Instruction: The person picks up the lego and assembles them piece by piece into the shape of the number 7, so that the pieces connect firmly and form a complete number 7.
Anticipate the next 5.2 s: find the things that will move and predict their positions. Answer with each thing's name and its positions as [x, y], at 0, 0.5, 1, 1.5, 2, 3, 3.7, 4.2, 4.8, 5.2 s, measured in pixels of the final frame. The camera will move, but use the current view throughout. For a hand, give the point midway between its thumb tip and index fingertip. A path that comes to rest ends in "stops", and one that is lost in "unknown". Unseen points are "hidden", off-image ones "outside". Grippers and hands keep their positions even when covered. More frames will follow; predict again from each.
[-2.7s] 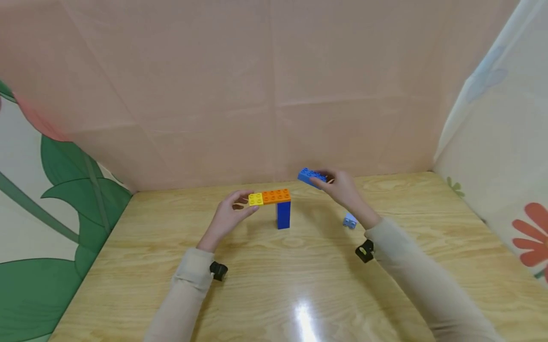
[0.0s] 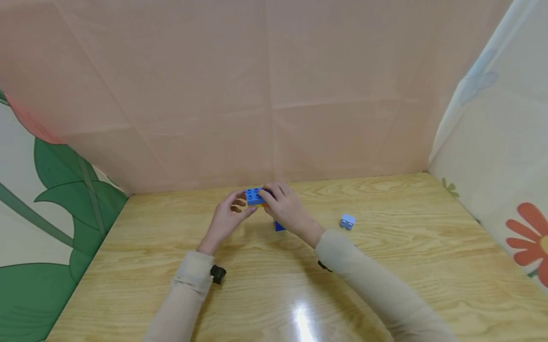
long blue lego brick: [258, 197] [257, 196] [258, 197] [261, 197] [263, 198] [262, 197] [265, 198] stops
left hand: [263, 199] [265, 200] [265, 200] [268, 203] [271, 202] [271, 199] [275, 200] stops

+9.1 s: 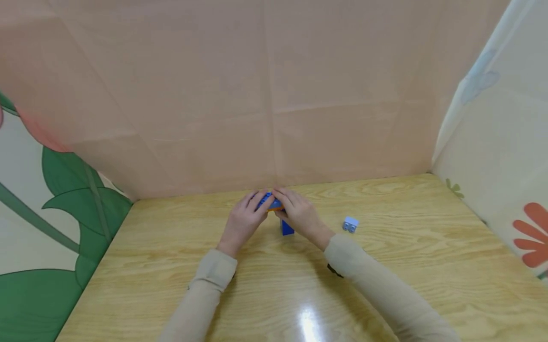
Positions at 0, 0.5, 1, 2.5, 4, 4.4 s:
dark blue lego column with orange and yellow plates: [286, 225] [286, 225] [285, 225] [284, 213] stops
small light blue lego brick: [350, 224] [350, 224] [350, 224] [350, 224] [351, 220] [328, 198]
left hand: [280, 202] [281, 201] [282, 205] [267, 199] stops
right hand: [284, 201] [286, 202] [285, 203] [328, 194] [358, 220] [342, 199]

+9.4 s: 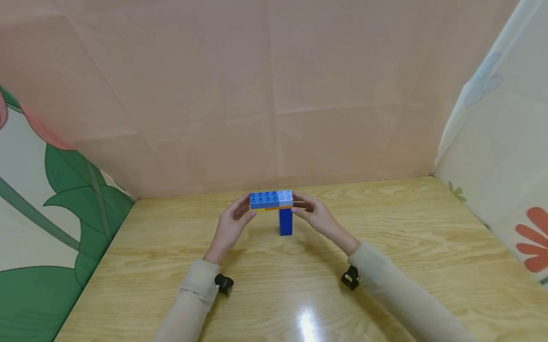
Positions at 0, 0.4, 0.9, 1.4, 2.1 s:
dark blue lego column with orange and yellow plates: [285, 215] [286, 216] [286, 221] [288, 223] [291, 231]
long blue lego brick: [264, 199] [264, 199] [264, 199] [266, 201] [269, 211]
small light blue lego brick: [285, 198] [285, 197] [284, 197] [285, 199] [287, 209]
left hand: [263, 203] [263, 202] [264, 202] [264, 204] [268, 216]
right hand: [302, 201] [302, 200] [301, 202] [303, 205] [305, 216]

